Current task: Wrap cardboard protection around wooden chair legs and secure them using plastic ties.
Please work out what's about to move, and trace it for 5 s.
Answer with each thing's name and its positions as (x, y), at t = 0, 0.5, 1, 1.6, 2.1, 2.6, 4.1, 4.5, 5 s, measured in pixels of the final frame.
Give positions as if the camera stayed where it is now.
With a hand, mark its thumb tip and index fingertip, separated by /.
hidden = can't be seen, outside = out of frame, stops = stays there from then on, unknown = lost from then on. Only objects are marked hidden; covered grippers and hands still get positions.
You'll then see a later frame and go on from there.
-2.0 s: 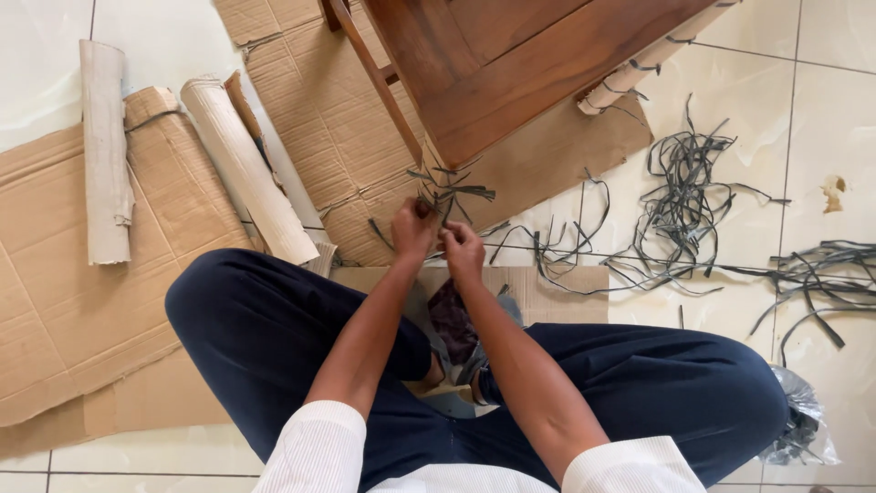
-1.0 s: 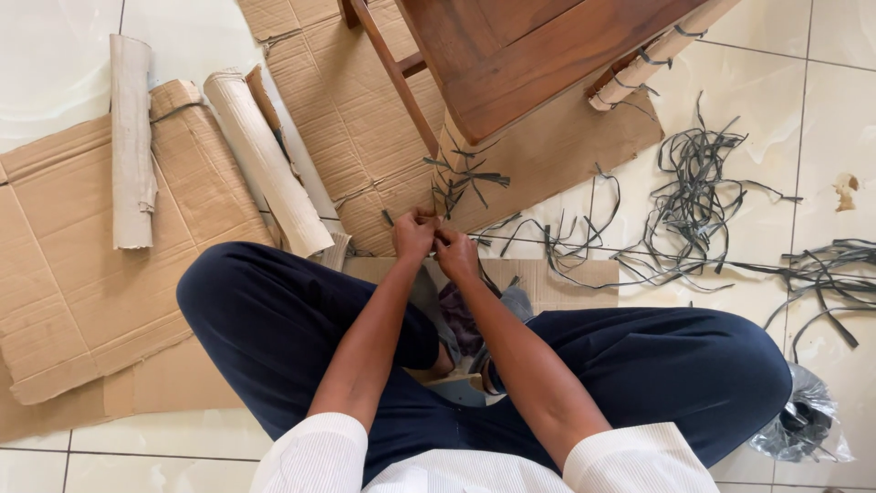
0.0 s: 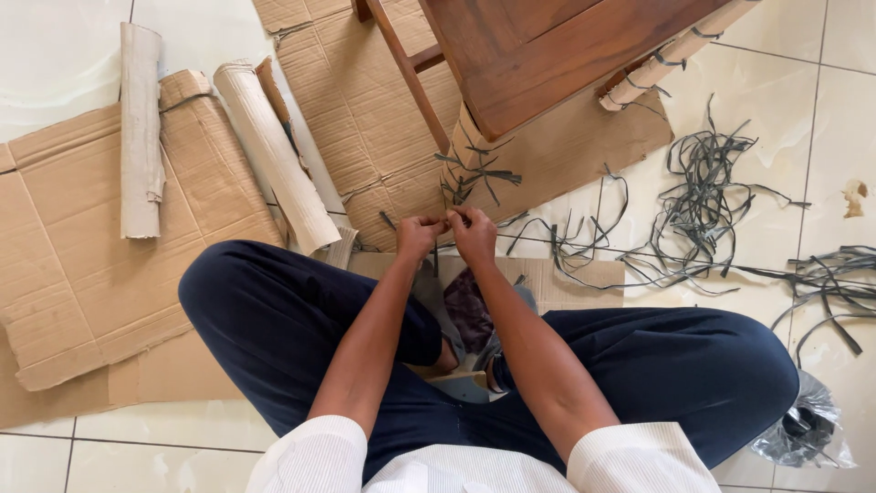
left hand: (445, 221)/(443, 221) (441, 224)/(443, 218) (436, 218)/(437, 216) (436, 213)/(433, 221) (439, 213)/(433, 221) (415, 197)/(442, 209) (442, 208)/(441, 213) (440, 208)/(437, 202) (429, 202)/(428, 207)
right hand: (451, 211)/(454, 208) (451, 212)/(456, 215) (449, 226)/(446, 207) (453, 238)/(442, 212) (442, 222)/(443, 215) stops

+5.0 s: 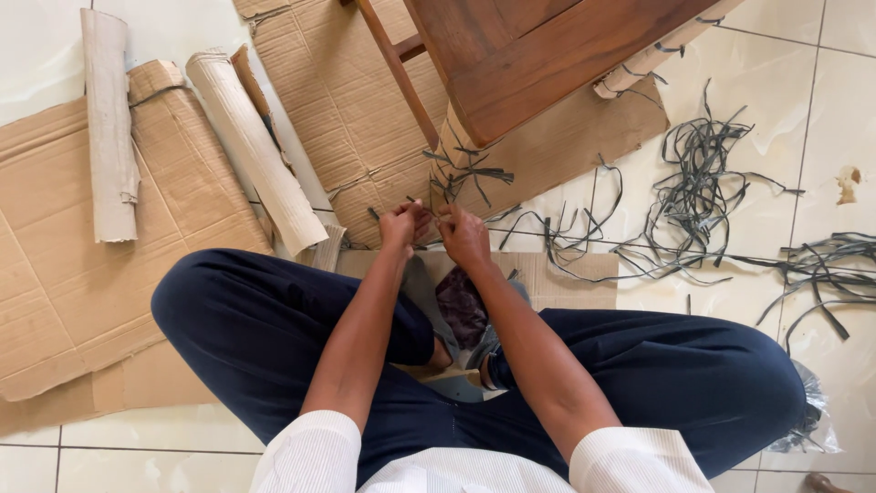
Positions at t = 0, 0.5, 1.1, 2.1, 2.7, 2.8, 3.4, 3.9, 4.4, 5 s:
left hand: (419, 201)/(419, 205) (396, 188)/(396, 193) (397, 187)/(396, 192) (427, 199)/(426, 210) (435, 199)/(435, 206) (436, 198)/(433, 201) (438, 199)/(436, 208) stops
right hand: (439, 221)/(443, 213) (460, 205)/(464, 205) (467, 209)/(473, 207) (448, 219)/(443, 203) (442, 212)/(445, 208) (442, 213)/(445, 208) (446, 208)/(450, 209) (445, 210)/(445, 207) stops

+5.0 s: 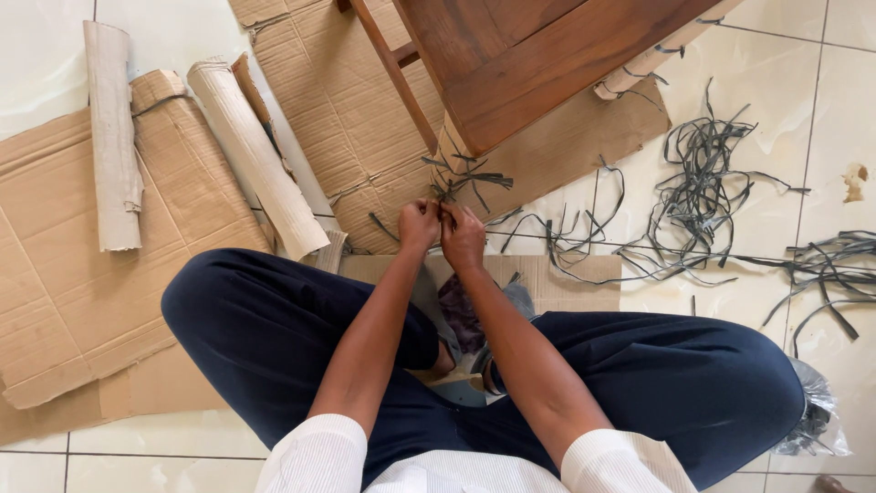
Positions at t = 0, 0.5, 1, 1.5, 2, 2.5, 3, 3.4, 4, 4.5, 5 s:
left hand: (434, 198)/(436, 210) (437, 210)/(437, 204) (436, 207)/(432, 204) (435, 204)/(430, 204) (434, 202)/(428, 200) (424, 209)/(423, 198) (428, 208)/(428, 194) (427, 207)/(428, 196) (426, 211)/(427, 200) (431, 239)/(436, 234) (469, 237)/(469, 232)
right hand: (446, 212)/(444, 205) (446, 211)/(446, 206) (449, 213)/(451, 218) (452, 199)/(456, 204) (452, 202)/(456, 206) (478, 182)/(470, 185) (506, 190)/(496, 187) (481, 225)/(477, 216) (517, 232)/(522, 220) (504, 237)/(508, 225) (489, 242)/(488, 229)

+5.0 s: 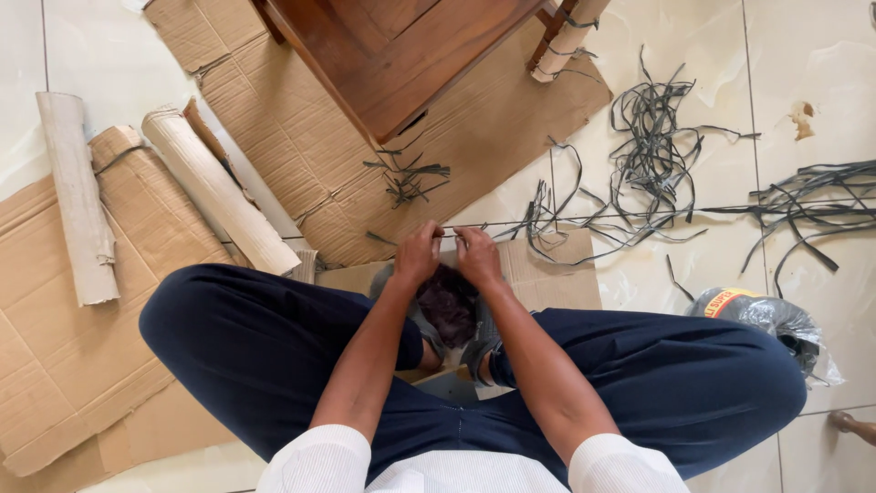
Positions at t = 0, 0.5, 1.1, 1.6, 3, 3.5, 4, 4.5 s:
wooden chair: (404, 38) (404, 38) (404, 38) (404, 38) (404, 38) (414, 14) outside outside
loose bunch of black plastic ties: (558, 214) (560, 215) (574, 206) (634, 233) (643, 230) stops
left hand: (439, 237)/(438, 232) (441, 236)/(441, 226) (446, 237)/(445, 226) (429, 223)/(427, 216) (262, 20)/(272, 19) outside unknown
right hand: (459, 239)/(456, 226) (564, 226)/(567, 212) (499, 238)/(511, 211) (580, 215)/(606, 215) (526, 110)/(556, 69) (419, 101)/(509, 48) outside outside

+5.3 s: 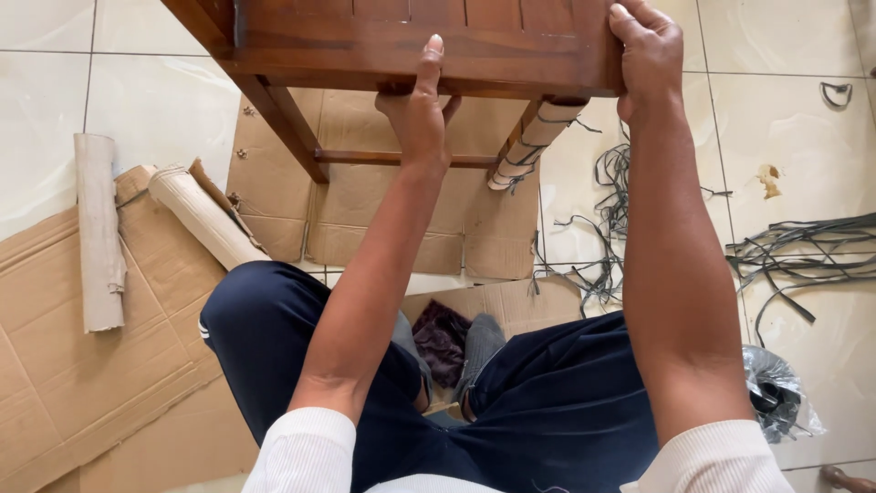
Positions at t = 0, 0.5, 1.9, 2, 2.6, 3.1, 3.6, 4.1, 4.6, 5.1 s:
wooden chair: (431, 34) (419, 50) (429, 88) stops
flat brown cardboard sheet: (390, 171) (390, 171) (367, 186) (367, 187) (369, 185) (371, 186) (383, 212) stops
pale corrugated cardboard roll: (208, 219) (208, 219) (132, 248) (138, 252) (155, 290) stops
narrow folded cardboard strip: (228, 206) (228, 206) (228, 206) (228, 206) (217, 217) (246, 214) (326, 198) (371, 215) (411, 213) (407, 196)
cardboard piece with red print and tape: (219, 196) (219, 196) (219, 196) (219, 196) (219, 196) (197, 240) (215, 252) stops
left hand: (436, 45)/(409, 50) (422, 116)/(383, 103) (236, 298)/(186, 283) (229, 306)/(179, 291) (274, 284)/(254, 276) (277, 282)/(264, 276) (353, 285)/(352, 273) (424, 295)/(425, 289) (390, 222)/(398, 194) (372, 195)/(371, 184)
right hand: (617, 10)/outside (620, 51)/(611, 30) (381, 274)/(383, 272) (381, 275)/(382, 272) (387, 279)/(389, 277) (392, 280)/(394, 278) (381, 260)/(380, 260) (403, 274)/(402, 261) (451, 238)/(448, 221) (448, 208)/(445, 188)

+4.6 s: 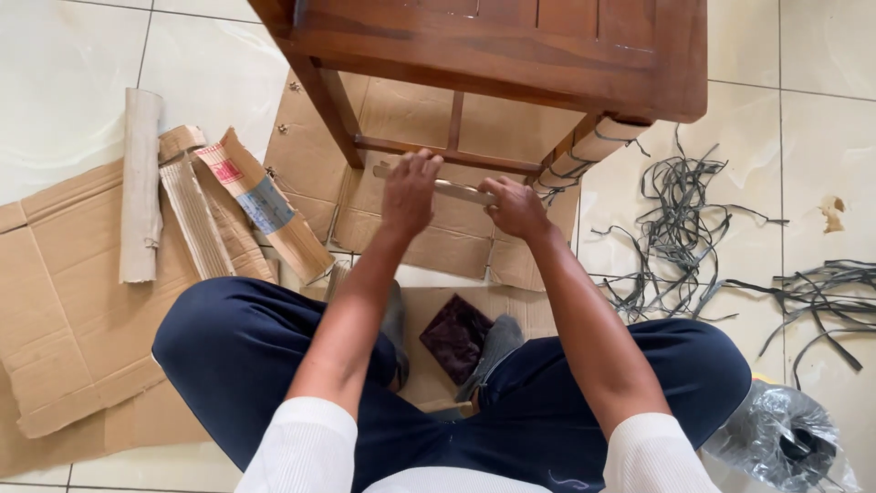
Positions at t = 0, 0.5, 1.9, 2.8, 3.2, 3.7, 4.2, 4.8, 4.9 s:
flat brown cardboard sheet: (424, 178) (424, 178) (424, 178) (454, 198) (457, 198) (461, 194) (458, 190) (456, 193) (448, 194)
narrow folded cardboard strip: (445, 185) (447, 156) (455, 177) (471, 170) stops
left hand: (425, 187)/(435, 158) (409, 158)/(409, 147) (422, 187)/(411, 170) (509, 274)/(522, 261) (519, 300)/(535, 283) (525, 261)/(538, 243) (523, 260)/(533, 251) (522, 257)/(497, 262) (519, 262)/(508, 276)
right hand: (485, 208)/(483, 191) (485, 177)/(484, 155) (488, 198)/(495, 160) (573, 297)/(579, 264) (599, 288)/(597, 283) (608, 270)/(599, 276) (546, 284)/(535, 282) (613, 274)/(607, 268) (627, 280)/(622, 274)

